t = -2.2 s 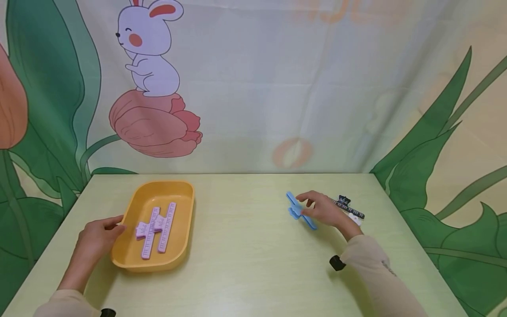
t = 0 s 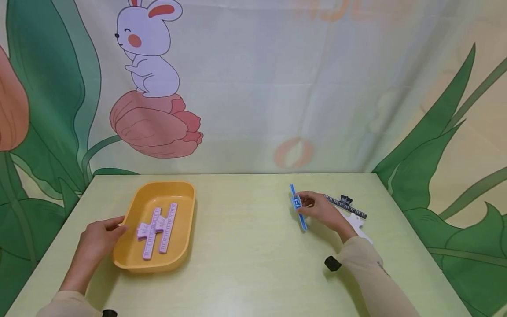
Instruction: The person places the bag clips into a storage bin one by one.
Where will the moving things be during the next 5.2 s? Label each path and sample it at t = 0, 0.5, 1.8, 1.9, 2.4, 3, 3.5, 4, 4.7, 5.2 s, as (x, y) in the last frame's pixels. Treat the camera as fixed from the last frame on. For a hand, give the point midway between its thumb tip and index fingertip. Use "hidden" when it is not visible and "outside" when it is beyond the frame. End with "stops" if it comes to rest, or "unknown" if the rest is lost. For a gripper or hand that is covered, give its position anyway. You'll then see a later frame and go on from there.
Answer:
blue bag clip: (298, 207) (299, 200) (314, 181) (313, 180) (307, 176) (283, 169) (257, 171) (234, 175) (201, 182) (183, 187)
right hand: (286, 198) (287, 192) (300, 174) (300, 173) (294, 169) (273, 165) (250, 167) (230, 170) (200, 176) (184, 180)

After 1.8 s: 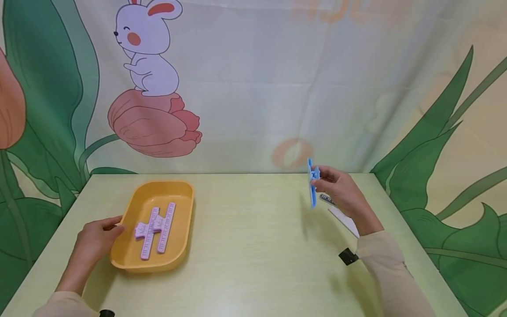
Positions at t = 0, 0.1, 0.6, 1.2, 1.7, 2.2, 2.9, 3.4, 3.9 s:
blue bag clip: (313, 181) (312, 181) (307, 176) (282, 169) (257, 171) (234, 174) (200, 182) (182, 187) (173, 191)
right hand: (299, 174) (299, 173) (293, 170) (272, 165) (249, 166) (229, 169) (199, 175) (183, 179) (175, 183)

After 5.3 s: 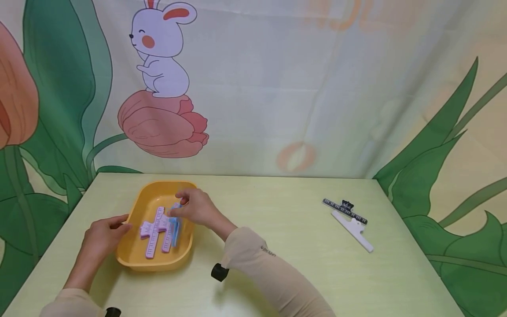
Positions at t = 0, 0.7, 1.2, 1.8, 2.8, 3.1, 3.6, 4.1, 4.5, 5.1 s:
right hand: (176, 201) (178, 196) (176, 180) (175, 167) (201, 160) (213, 161) (233, 158) (252, 160) (269, 165) (292, 171)

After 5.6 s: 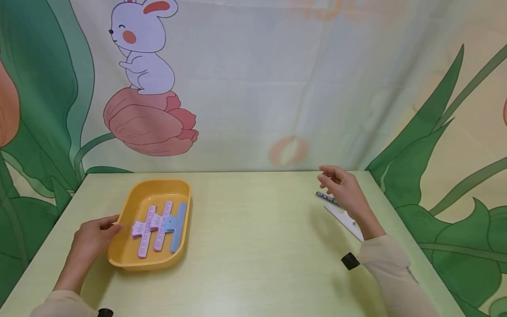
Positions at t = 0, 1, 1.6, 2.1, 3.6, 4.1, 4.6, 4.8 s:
right hand: (305, 170) (337, 179) (344, 187) (342, 194) (333, 209) (331, 211) stops

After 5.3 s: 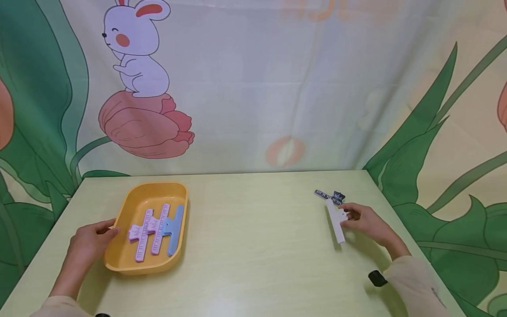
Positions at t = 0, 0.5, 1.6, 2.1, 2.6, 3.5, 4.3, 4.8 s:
white bag clip with patterned face: (336, 219) (333, 215) (327, 196) (320, 190) (308, 183) (270, 174) (231, 174) (209, 177)
right hand: (324, 209) (320, 205) (314, 187) (307, 181) (295, 174) (261, 165) (225, 165) (205, 166)

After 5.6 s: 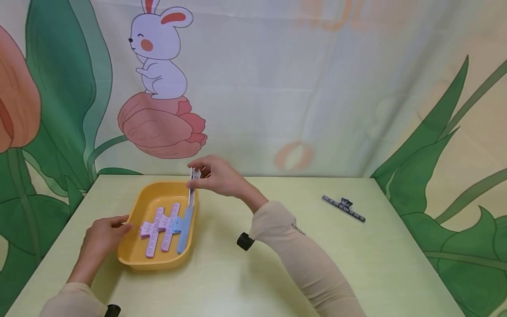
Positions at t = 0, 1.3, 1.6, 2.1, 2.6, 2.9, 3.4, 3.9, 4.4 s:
white bag clip with patterned face: (192, 186) (182, 210) (182, 214) (186, 225) stops
right hand: (190, 175) (181, 196) (180, 198) (183, 199) (182, 190) (182, 183) (176, 171) (173, 165) (187, 164)

